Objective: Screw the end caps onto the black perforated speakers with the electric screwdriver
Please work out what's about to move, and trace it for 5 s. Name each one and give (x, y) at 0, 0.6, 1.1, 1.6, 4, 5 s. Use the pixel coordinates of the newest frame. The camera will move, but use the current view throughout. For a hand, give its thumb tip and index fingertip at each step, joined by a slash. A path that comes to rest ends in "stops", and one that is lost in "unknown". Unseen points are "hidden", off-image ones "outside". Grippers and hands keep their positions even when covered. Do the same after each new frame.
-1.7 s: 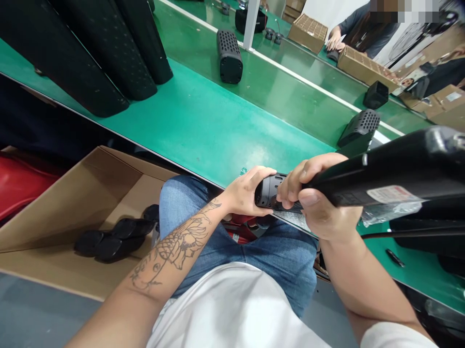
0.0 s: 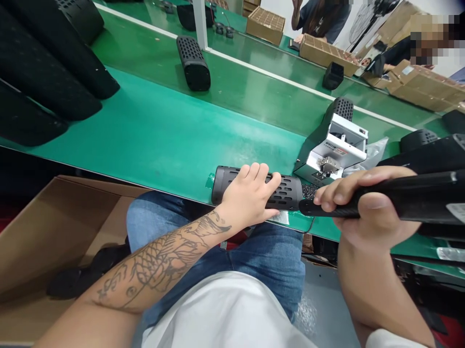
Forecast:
black electric screwdriver: (396, 199) (393, 196) (414, 143) (402, 182) (332, 187) (290, 162)
left hand: (275, 209)/(275, 176) (276, 210)/(274, 176) (281, 208)/(275, 176) (254, 210)/(266, 174) (242, 214)/(239, 169) (244, 214)/(243, 172)
right hand: (366, 197)/(367, 183) (332, 201)/(338, 192) (384, 133)/(391, 136) (415, 150)/(426, 144) (311, 184)/(333, 155) (212, 205)/(235, 186)

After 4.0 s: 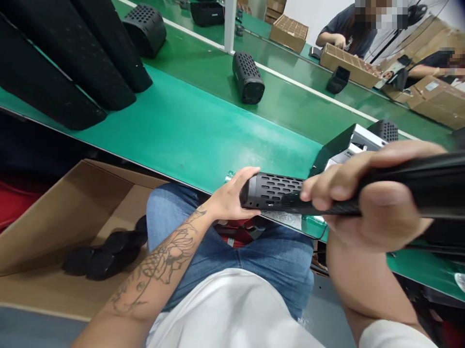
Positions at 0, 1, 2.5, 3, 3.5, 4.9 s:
black electric screwdriver: (392, 191) (340, 167) (395, 208) (431, 212) outside (438, 200)
black perforated speaker: (280, 193) (274, 194) (328, 101) stops
black perforated speaker: (248, 77) (248, 77) (248, 77) (299, 28) (272, 182) (274, 190)
left hand: (256, 213)/(259, 169) (259, 213)/(261, 172) (294, 98)/(277, 82) (262, 84)/(248, 75) (231, 195)/(246, 166) (236, 204)/(257, 174)
right hand: (379, 187)/(388, 164) (255, 199)/(275, 184) (381, 198)/(393, 199) (397, 198)/(404, 198) outside (353, 193)/(362, 193)

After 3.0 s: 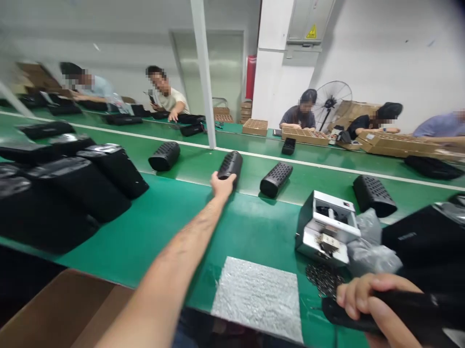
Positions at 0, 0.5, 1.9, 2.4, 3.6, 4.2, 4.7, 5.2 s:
black electric screwdriver: (403, 314) outside (374, 316) (385, 235) (314, 328) (319, 338) (382, 229) (350, 258)
black perforated speaker: (230, 169) (247, 271) (255, 283) (262, 283) (263, 282) (262, 281) (273, 281) (275, 282)
left hand: (234, 173)/(223, 169) (211, 301)/(223, 259) (215, 316)/(233, 269) (224, 318)/(236, 261) (234, 323)/(234, 266) (234, 319)/(234, 265) (243, 317)/(243, 264) (245, 320)/(243, 264)
right hand: (364, 293)/(372, 291) outside (306, 306)/(318, 300) (348, 220)/(359, 229) (261, 316)/(278, 306) (265, 330)/(282, 316) (350, 219)/(359, 223) unknown

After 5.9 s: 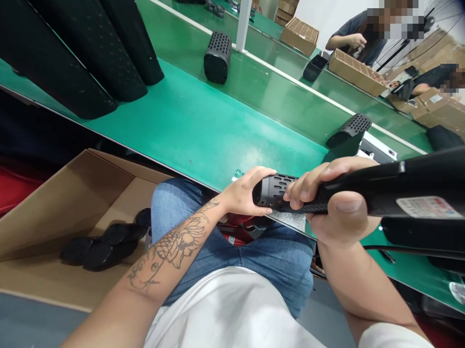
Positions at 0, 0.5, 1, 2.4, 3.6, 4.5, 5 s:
black electric screwdriver: (385, 190) (367, 180) hidden (453, 200) (454, 176) (421, 186) (420, 193)
black perforated speaker: (287, 193) (286, 193) (277, 196) (279, 188) (286, 193) (282, 192) (281, 192)
left hand: (268, 212)/(277, 174) (268, 212)/(277, 176) (270, 239)/(260, 208) (289, 209)/(294, 175) (279, 213)/(294, 176) (277, 207)/(290, 175) (277, 206)/(289, 175)
right hand: (330, 197)/(330, 179) (303, 191)/(309, 185) unknown

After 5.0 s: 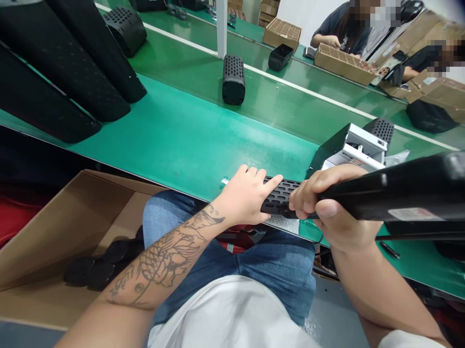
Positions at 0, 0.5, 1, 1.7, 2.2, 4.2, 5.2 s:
black electric screwdriver: (385, 195) (431, 157) (411, 210) (321, 172) (313, 172) hidden (431, 191)
black perforated speaker: (270, 195) (285, 196) (281, 198) (260, 198) (263, 197) (326, 105) (326, 105)
black perforated speaker: (233, 79) (233, 79) (233, 79) (233, 79) (233, 79) (281, 175) (282, 199)
left hand: (267, 211)/(277, 178) (277, 216)/(281, 181) (253, 214)/(255, 171) (258, 218)/(259, 178) (256, 217)/(259, 176) (233, 202)/(237, 166) (235, 216)/(248, 181)
right hand: (319, 206)/(320, 199) (403, 143)/(403, 153) (437, 203)/(405, 183) (251, 189)/(264, 184) (249, 198)/(260, 188) unknown

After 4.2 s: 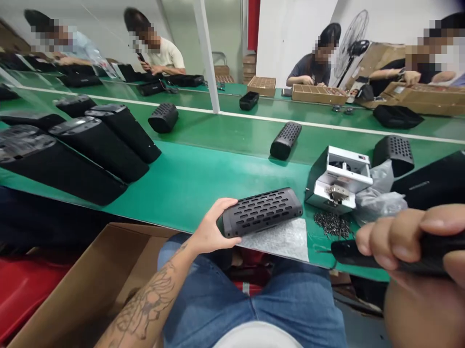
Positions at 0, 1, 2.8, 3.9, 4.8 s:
black electric screwdriver: hidden (379, 210) (356, 235) (357, 215) (312, 221)
black perforated speaker: (260, 213) (264, 230) (269, 230) stops
left hand: (237, 236)/(236, 202) (241, 251)/(247, 214) (253, 252)/(248, 209) (254, 252)/(250, 210) (258, 251)/(254, 209)

